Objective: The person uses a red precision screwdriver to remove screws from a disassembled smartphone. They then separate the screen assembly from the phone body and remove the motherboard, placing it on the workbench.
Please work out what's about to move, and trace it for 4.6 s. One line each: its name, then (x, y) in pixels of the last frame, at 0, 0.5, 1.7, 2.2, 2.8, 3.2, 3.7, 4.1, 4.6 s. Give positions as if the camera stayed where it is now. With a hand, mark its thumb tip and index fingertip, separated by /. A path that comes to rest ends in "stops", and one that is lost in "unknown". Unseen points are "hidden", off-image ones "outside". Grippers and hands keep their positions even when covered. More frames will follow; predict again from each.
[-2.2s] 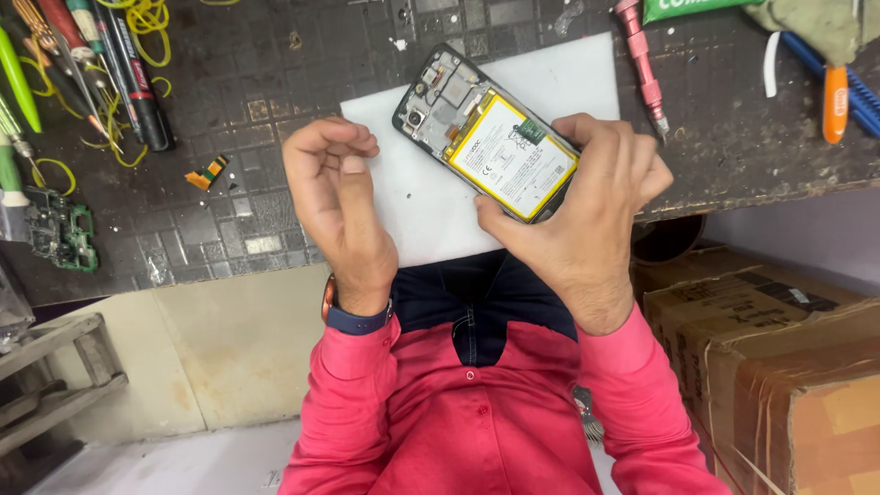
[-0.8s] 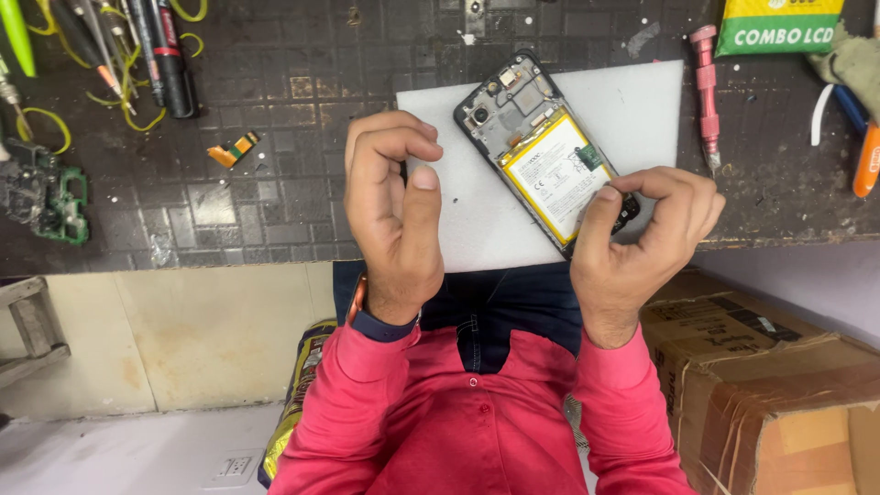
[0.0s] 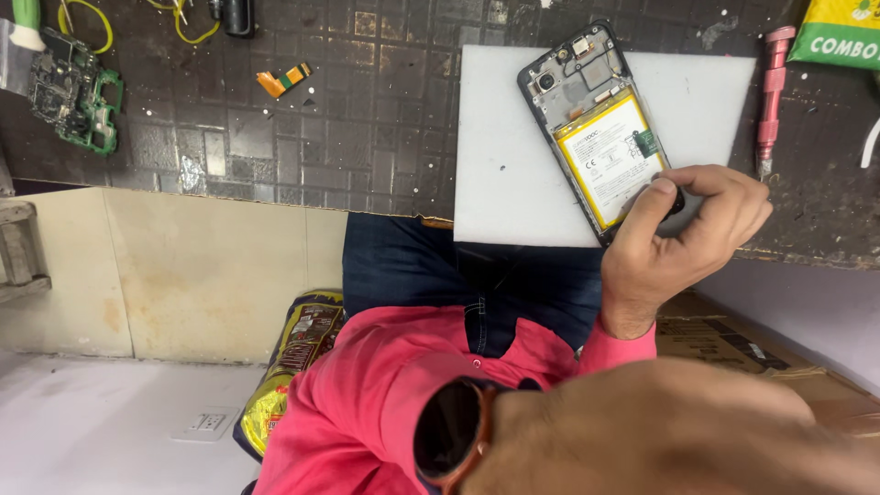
black motherboard: (61, 83) (61, 83) (61, 83) (4, 70) (105, 83) (564, 182) (613, 194) (624, 177) (678, 143)
left hand: outside outside/(707, 472) (100, 170)/(19, 129) outside/(7, 123) (74, 134)/(111, 143) (518, 220)/(511, 197) (565, 220)/(549, 179) (553, 199)/(550, 177) (531, 144)/(519, 115)
right hand: (662, 190)/(663, 193) (664, 188)/(666, 192) (661, 177)/(664, 181) (665, 182)/(666, 185) (657, 182)/(680, 186) (538, 222)/(588, 196) (619, 206)/(641, 199) (614, 199)/(640, 179) (692, 158)/(738, 128)

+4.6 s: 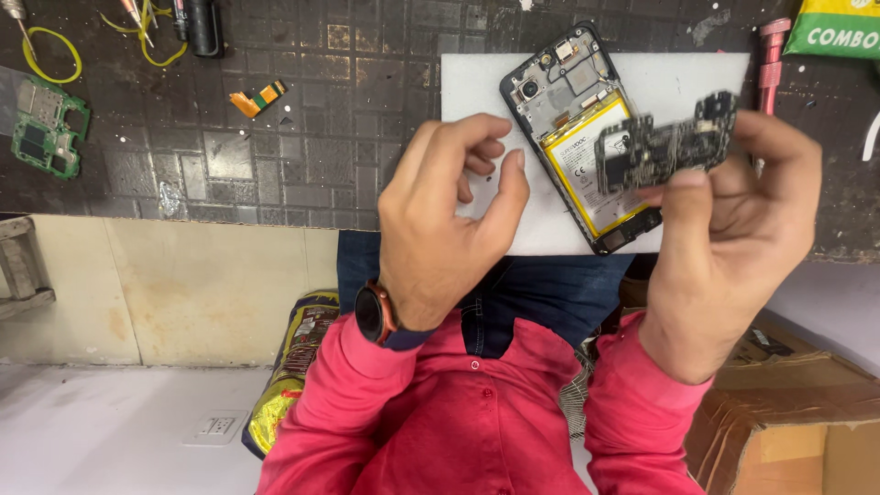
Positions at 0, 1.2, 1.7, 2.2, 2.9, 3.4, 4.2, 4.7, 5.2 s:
black motherboard: (665, 147) (558, 67) (562, 70) (566, 69) (554, 77) (552, 75) (576, 81) (687, 21) (672, 24)
left hand: (513, 154)/(498, 126) (499, 134)/(496, 75) (503, 138)/(499, 72) (503, 140)/(502, 67) (505, 139)/(500, 78) (509, 141)/(498, 62) (509, 140)/(501, 77) (475, 140)/(453, 82) (71, 165)/outside
right hand: (679, 164)/(726, 132) (603, 52)/(605, 20) (612, 52)/(610, 32) (628, 60)/(624, 32) (629, 73)/(619, 62) (619, 88)/(621, 81) (625, 71)/(655, 52) (710, 48)/(714, 43) (709, 49)/(708, 46)

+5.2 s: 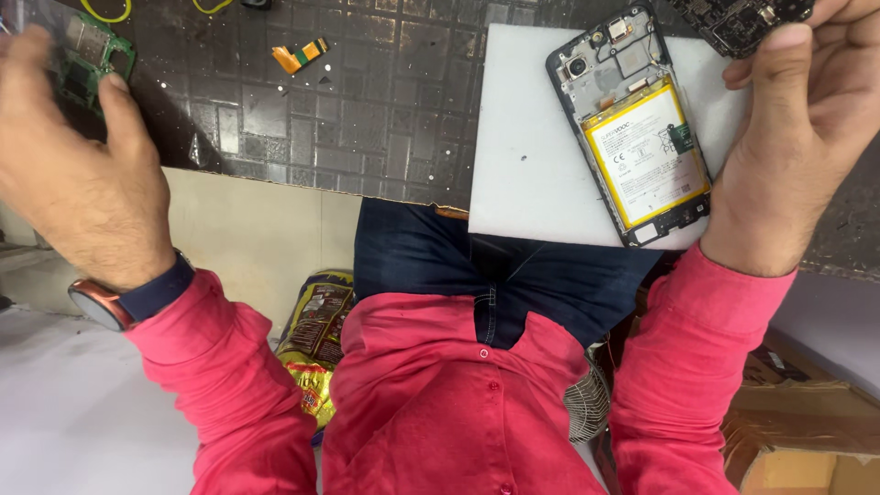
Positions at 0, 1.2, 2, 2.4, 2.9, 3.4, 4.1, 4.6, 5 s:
black motherboard: (743, 19) (679, 73) (376, 15) (110, 71) (111, 71) (150, 85) stops
green motherboard: (93, 63) (788, 127) (860, 48) (755, 57) (766, 55) (704, 59) (677, 75) (651, 79) (645, 78)
left hand: (112, 115)/(41, 51) (692, 117)/(696, 114) (360, 71)/(339, 22) (84, 115)/(67, 79) (94, 121)/(75, 86) (382, 131)/(317, 74) (596, 78)/(597, 39) stops
right hand: (780, 49)/(779, 46) (753, 86)/(841, 53) (779, 73)/outside (735, 67)/(771, 38) (738, 82)/(796, 20) (703, 87)/(802, 14) (666, 99)/(715, 54) (704, 96)/(690, 75) (692, 101)/(692, 73)

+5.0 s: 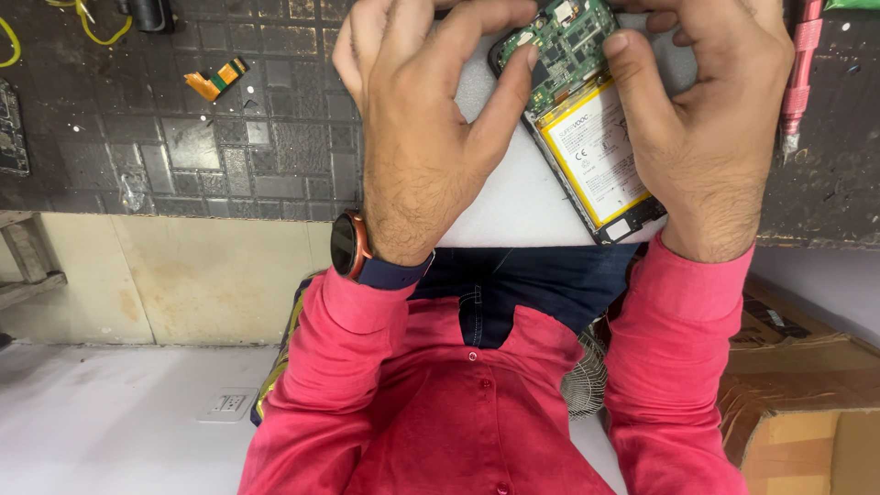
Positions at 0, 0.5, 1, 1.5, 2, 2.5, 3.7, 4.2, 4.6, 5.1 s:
green motherboard: (561, 55) (574, 52) (576, 52) (573, 56) (568, 53) (565, 56) hidden outside outside outside
left hand: (527, 53)/(521, 14) (528, 50)/(532, 9) (521, 47)/(529, 16) (525, 45)/(523, 16) (542, 63)/(515, 13) (564, 107)/(514, 12) outside outside unknown
right hand: (641, 64)/(636, 34) (678, 40)/(643, 30) (705, 44)/(674, 22) (702, 67)/(633, 37) (699, 74)/(634, 37) (697, 79)/(636, 37) (681, 32)/(642, 31) (675, 31)/(636, 30) (696, 29)/(660, 32) (611, 157)/(760, 45)

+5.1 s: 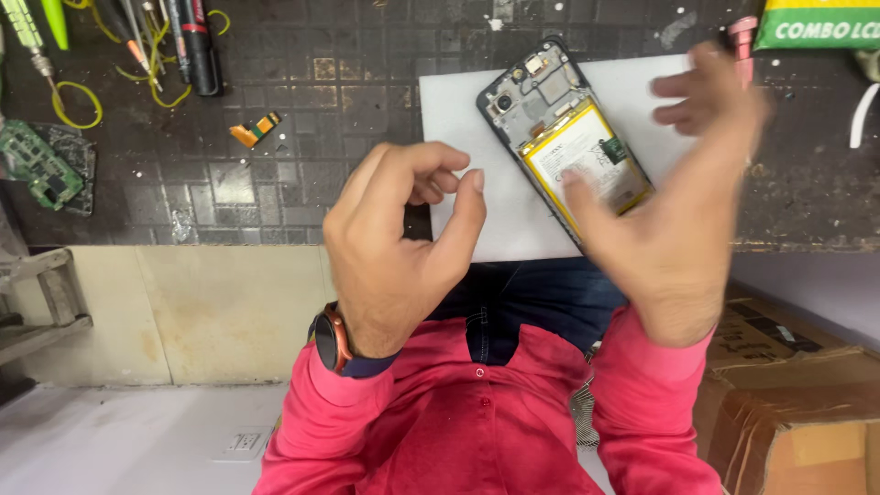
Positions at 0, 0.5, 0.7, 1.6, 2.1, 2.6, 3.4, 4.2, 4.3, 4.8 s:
opened smartphone with yellow-edged battery: (565, 144) (561, 134) (636, 119) (568, 113) (575, 121) (572, 118) (552, 118) (555, 122) (562, 124) (568, 124)
thin black antenna cable: hidden hidden hidden hidden hidden (646, 101) (651, 150) (661, 103) (662, 97) (669, 64)
left hand: (470, 171)/(449, 157) (542, 105)/(477, 53) (571, 139)/(550, 72) (536, 96)/(607, 110) (571, 128)/(612, 114) (565, 112)/(615, 103) (531, 79)/(605, 92) (537, 91)/(605, 97) (548, 102)/(605, 103) (572, 118)/(606, 115)
right hand: (579, 186)/(686, 91) (543, 193)/(659, 89) (566, 178)/(720, 111) (593, 164)/(636, 129) (630, 87)/(676, 41) (694, 60)/(714, 73) (748, 104)/(775, 101) (687, 108)/(726, 68) (652, 112)/(675, 64) (633, 96)/(649, 88)

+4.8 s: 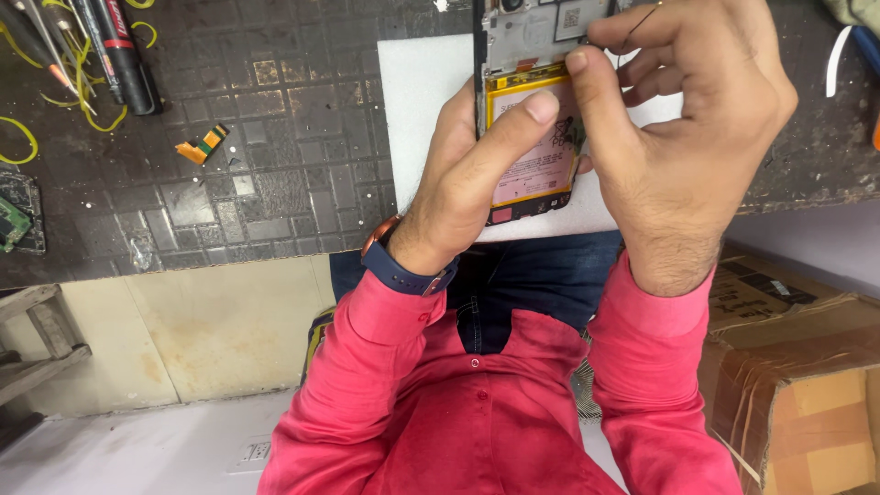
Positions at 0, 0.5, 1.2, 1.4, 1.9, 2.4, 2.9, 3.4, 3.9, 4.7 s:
opened smartphone with yellow-edged battery: (536, 104) (530, 99) (518, 97) (519, 97) (515, 99) (527, 103) (523, 102) (515, 99) (524, 95) (521, 93)
thin black antenna cable: (637, 28) (636, 102) (593, 50) (593, 46) (588, 52) (602, 65) (593, 64) (584, 59) (594, 55) (590, 53)
black loudspeaker module: (528, 209) (527, 206) (530, 199) (528, 198) (521, 201) (514, 211) (518, 208) (547, 214) (540, 248) (222, 163)
left hand: (537, 99)/(576, 89) (517, 70)/(577, 64) (502, 65)/(564, 48) (499, 66)/(561, 49) (498, 66)/(558, 55) (470, 50)/(571, 67) (462, 47)/(569, 62) (456, 44)/(562, 52) (469, 43)/(573, 54) (481, 45)/(572, 48)
right hand: (603, 66)/(617, 56) (665, 53)/(684, 66) (632, 168)/(649, 165) (578, 190)/(590, 184) (560, 196)/(561, 179) (553, 195)/(561, 186) (545, 207)/(567, 186) (555, 212)/(567, 186) (551, 266)/(572, 263) (248, 222)/(251, 230)

